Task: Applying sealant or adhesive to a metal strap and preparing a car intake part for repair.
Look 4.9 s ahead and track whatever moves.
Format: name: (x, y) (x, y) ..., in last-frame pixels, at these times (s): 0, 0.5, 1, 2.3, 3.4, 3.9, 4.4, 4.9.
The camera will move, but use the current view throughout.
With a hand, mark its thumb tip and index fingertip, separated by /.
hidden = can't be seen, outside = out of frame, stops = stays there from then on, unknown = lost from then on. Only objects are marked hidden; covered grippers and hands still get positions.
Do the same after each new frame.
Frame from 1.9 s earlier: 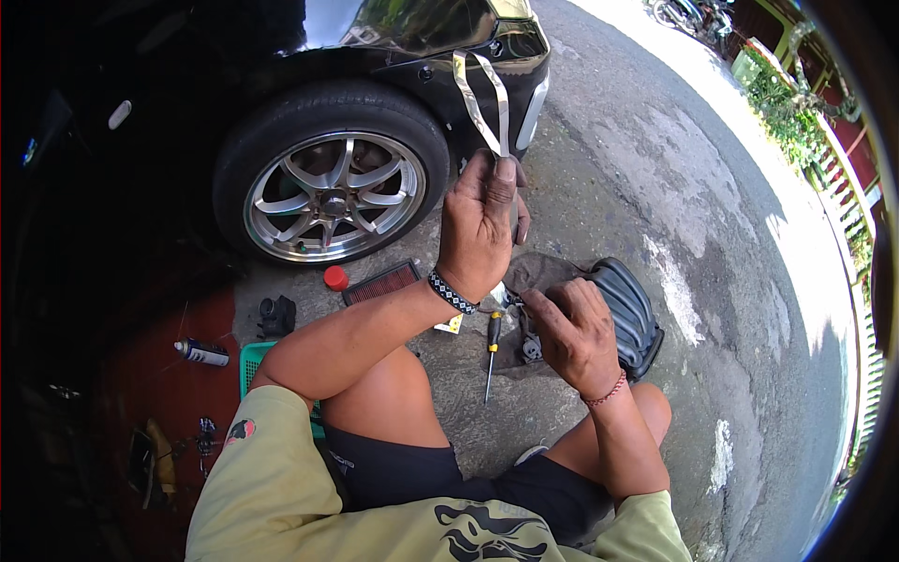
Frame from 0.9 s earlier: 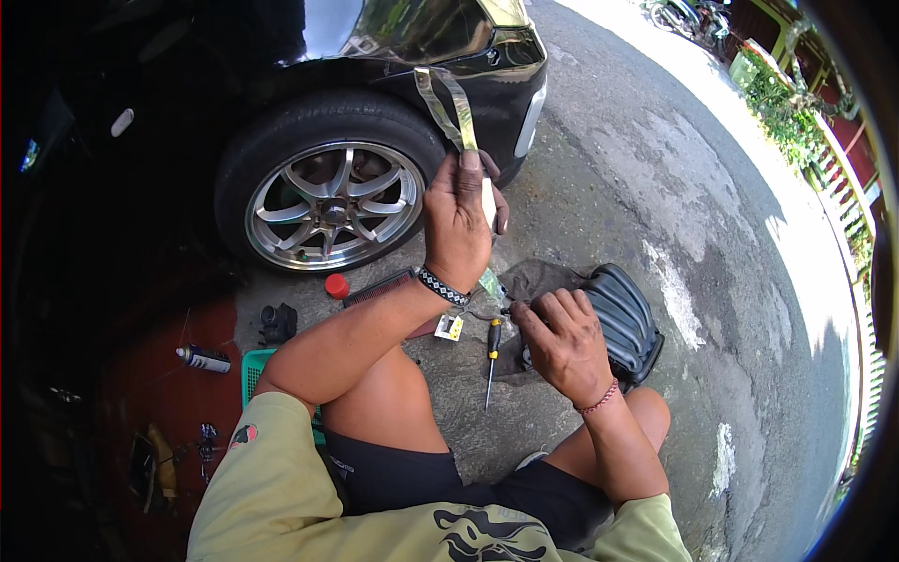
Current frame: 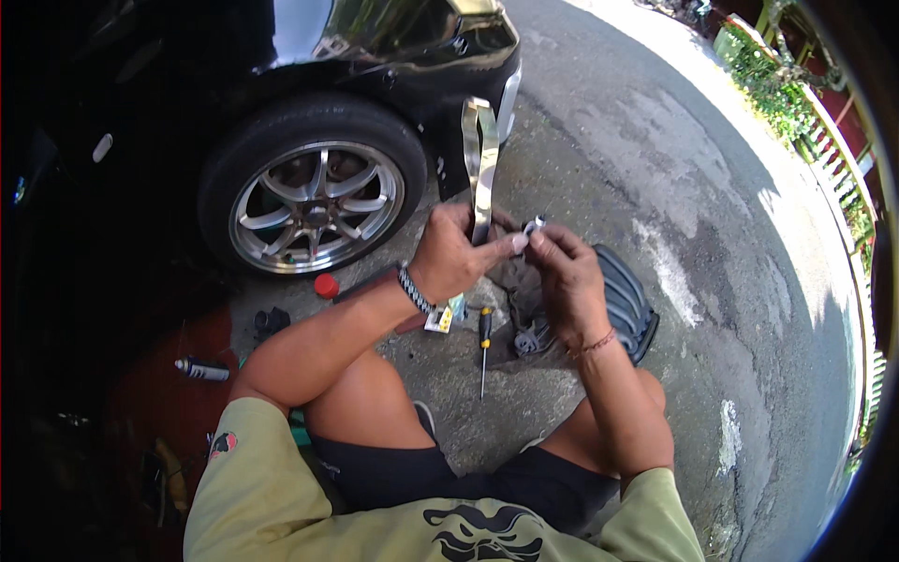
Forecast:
shiny bent metal strap: (482, 197) (302, 234) (294, 269) (352, 248) (368, 250) (359, 248) (339, 256) (299, 218)
crumpled silver adhesive tube: (531, 230) (348, 220) (348, 291) (389, 281) (391, 294) (392, 277) (353, 279) (378, 387)
small black tube cap: hidden hidden (386, 315) (391, 267) hidden (382, 271) (351, 266) hidden
left hand: (520, 242)/(510, 234) (350, 230)/(344, 229) (339, 284)/(331, 283) (371, 286)/(362, 283) (389, 290)/(379, 281) (379, 287)/(369, 275) (347, 294)/(337, 285) (303, 216)/(322, 226)
right hand: (533, 234)/(525, 228) (402, 331)/(396, 326) (384, 318)/(383, 311) (409, 264)/(404, 254) (402, 276)/(406, 267) (395, 271)/(395, 265) (354, 275)/(360, 270) (373, 391)/(381, 391)

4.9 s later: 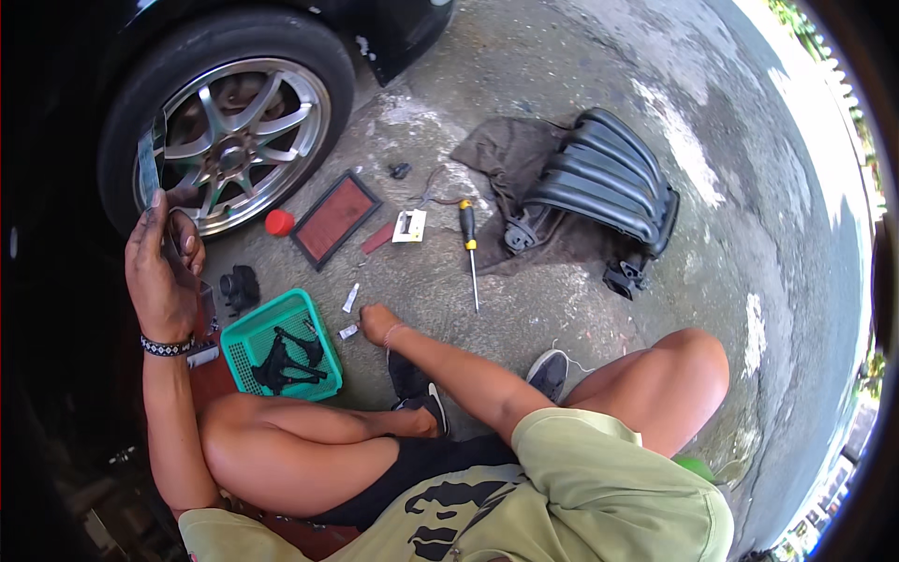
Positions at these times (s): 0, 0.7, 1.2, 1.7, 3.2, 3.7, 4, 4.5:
shiny bent metal strap: (155, 197) (437, 58) (459, 114) (417, 25) hidden hidden hidden hidden
left hand: (156, 192)/(189, 188) (463, 71)/(469, 66) (468, 106)/(468, 104) (436, 35)/(431, 20) unknown
right hand: (357, 325)/(365, 322) (640, 263)/(641, 262) (604, 395)/(603, 396) (702, 343)/(698, 343) (768, 461)/(761, 464) (777, 485)/(770, 486) (782, 486)/(775, 485) outside

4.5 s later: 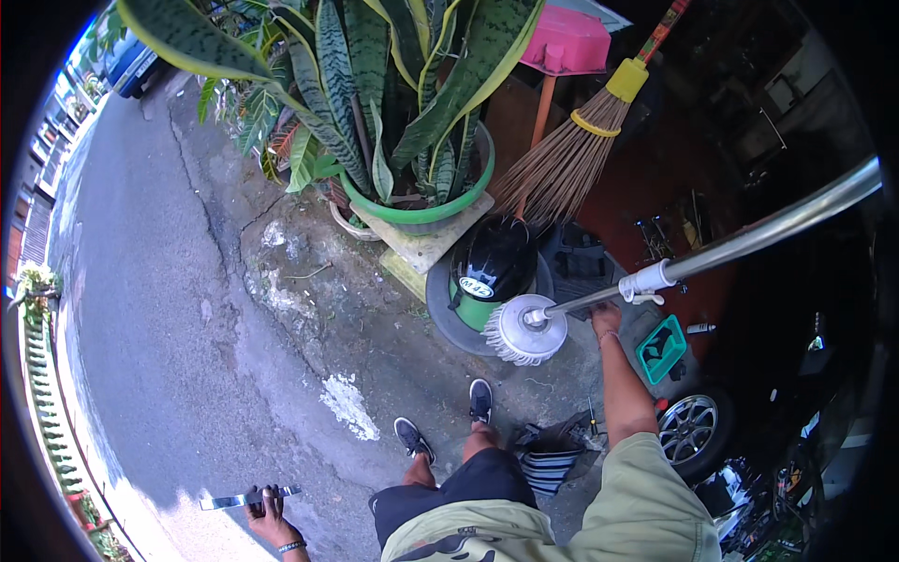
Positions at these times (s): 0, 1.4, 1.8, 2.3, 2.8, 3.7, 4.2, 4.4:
shiny bent metal strap: (250, 499) (362, 347) (367, 346) (382, 341) (473, 409) (607, 454) (609, 435) (597, 438)
thin broom bristle stick: hidden (582, 223) (582, 231) (580, 294) (546, 495) (542, 548) (543, 540) (550, 544)
left hand: (264, 492)/(254, 487) (409, 343)/(389, 332) (415, 339)/(394, 328) (425, 339)/(402, 322) (494, 451)/(516, 410) (604, 490)/(626, 462) (606, 470)/(623, 447) (602, 474)/(623, 452)
right hand: (589, 302)/(589, 303) (579, 238)/(576, 234) (579, 238)/(577, 237) (600, 257)/(597, 255) (571, 495)/(579, 484) (558, 554)/(563, 550) (558, 548)/(560, 544) (570, 546)/(573, 540)

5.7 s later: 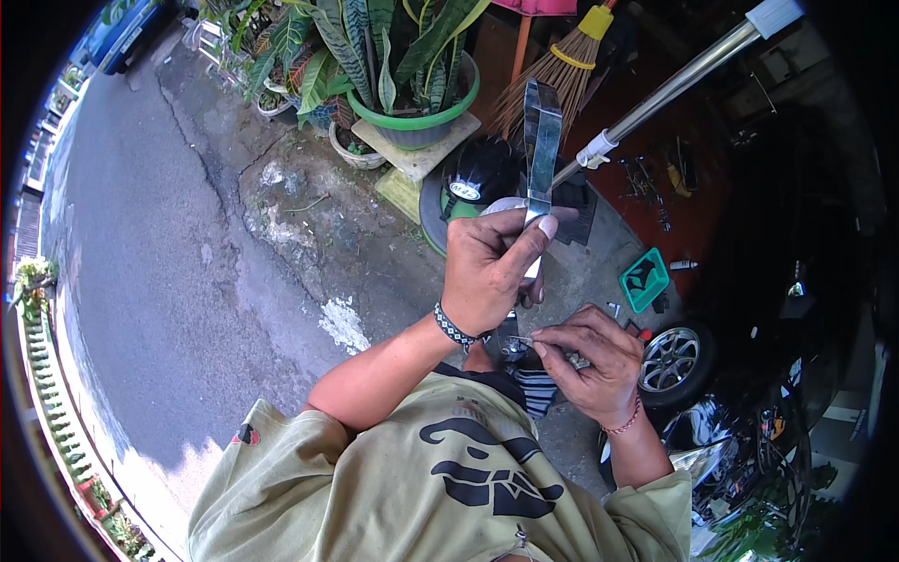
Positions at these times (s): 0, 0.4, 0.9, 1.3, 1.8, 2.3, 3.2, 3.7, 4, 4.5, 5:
shiny bent metal strap: (538, 205) (531, 202) (523, 198) (521, 197) (522, 197) (521, 192) (520, 196) (519, 191) (515, 191) (518, 198) (552, 218)
thin broom bristle stick: (523, 337) (523, 338) (515, 347) (516, 338) (517, 343) (516, 341) (517, 350) (515, 335) (510, 341) (515, 352) (529, 364)
left hand: (552, 221)/(566, 218) (545, 218)/(561, 214) (538, 216)/(556, 212) (536, 214)/(552, 206) (535, 216)/(552, 211) (535, 212)/(553, 209) (534, 208)/(552, 207) (534, 206)/(552, 206) (531, 206)/(549, 206) (534, 215)/(551, 214) (565, 244)/(580, 236)
right hand: (544, 348)/(542, 331) (544, 348)/(540, 332) (540, 354)/(534, 338) (537, 346)/(532, 330) (538, 354)/(531, 336) (536, 351)/(530, 331) (534, 357)/(532, 337) (534, 345)/(530, 326) (531, 358)/(521, 336) (534, 362)/(529, 344) (545, 374)/(546, 356)

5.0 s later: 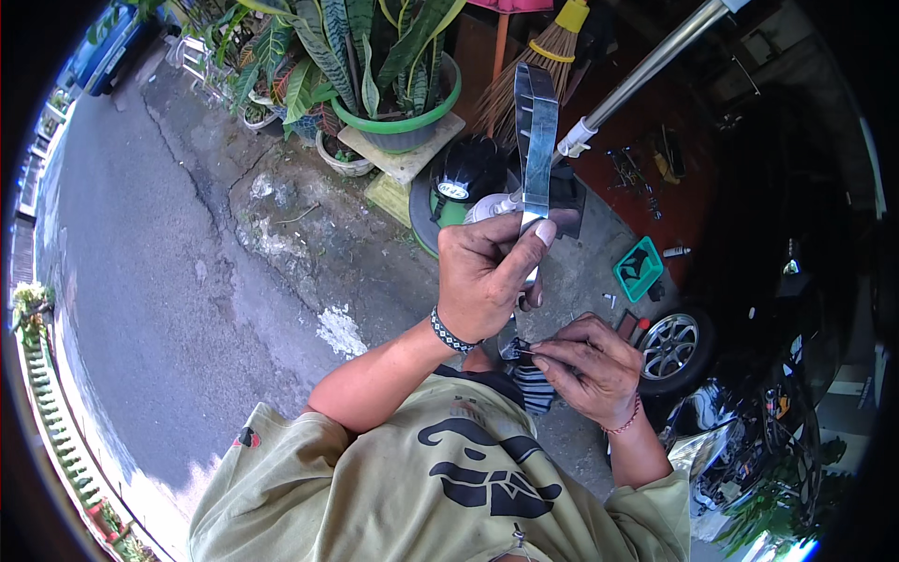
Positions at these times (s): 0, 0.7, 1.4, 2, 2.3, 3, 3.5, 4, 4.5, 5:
shiny bent metal strap: (535, 204) (576, 245) (562, 231) (551, 223) (552, 222) (547, 214) stops
thin broom bristle stick: (524, 351) (538, 382) (527, 382) (527, 377) (525, 381) (525, 374) (524, 365) (521, 371) (520, 368) (526, 363)
left hand: (549, 228)/(565, 220) (581, 285)/(599, 275) (569, 266)/(588, 253) (564, 255)/(581, 242) (563, 255)/(580, 241) (559, 246)/(578, 232) (554, 241)/(574, 227) (555, 244)/(574, 233) stops
right hand: (541, 360)/(540, 342) (550, 392)/(558, 379) (541, 389)/(542, 375) (540, 385)/(541, 366) (536, 386)/(539, 371) (533, 380)/(543, 364) (533, 372)/(540, 361) (532, 373)/(537, 363) (529, 374)/(536, 363) (535, 370)/(539, 361)

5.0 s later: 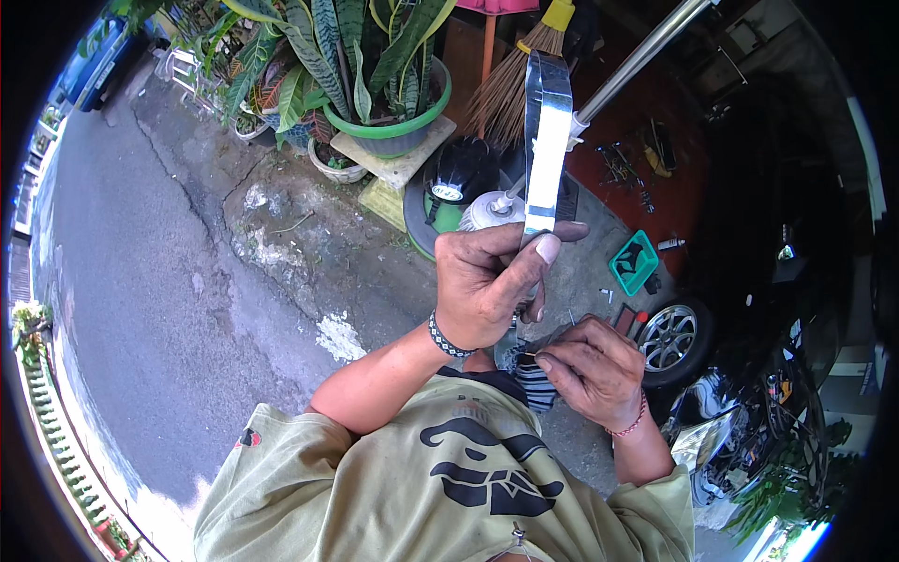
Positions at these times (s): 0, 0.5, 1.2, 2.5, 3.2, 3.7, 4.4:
shiny bent metal strap: (541, 208) (536, 206) (608, 244) (751, 331) (764, 338) (748, 366) (720, 370)
thin broom bristle stick: (530, 354) (522, 367) (565, 360) (714, 365) (738, 323) (731, 340) (702, 334)
left hand: (553, 239)/(570, 228) (549, 237)/(567, 227) (611, 281)/(623, 271) (749, 341)/(746, 343) (763, 336)/(762, 341) (747, 362)/(744, 370) (720, 364)/(716, 371)
right hand: (539, 360)/(543, 351) (533, 371)/(538, 362) (575, 369)/(584, 356) (710, 375)/(718, 370) (737, 328)/(739, 329) (727, 342)/(731, 347) (700, 334)/(701, 340)

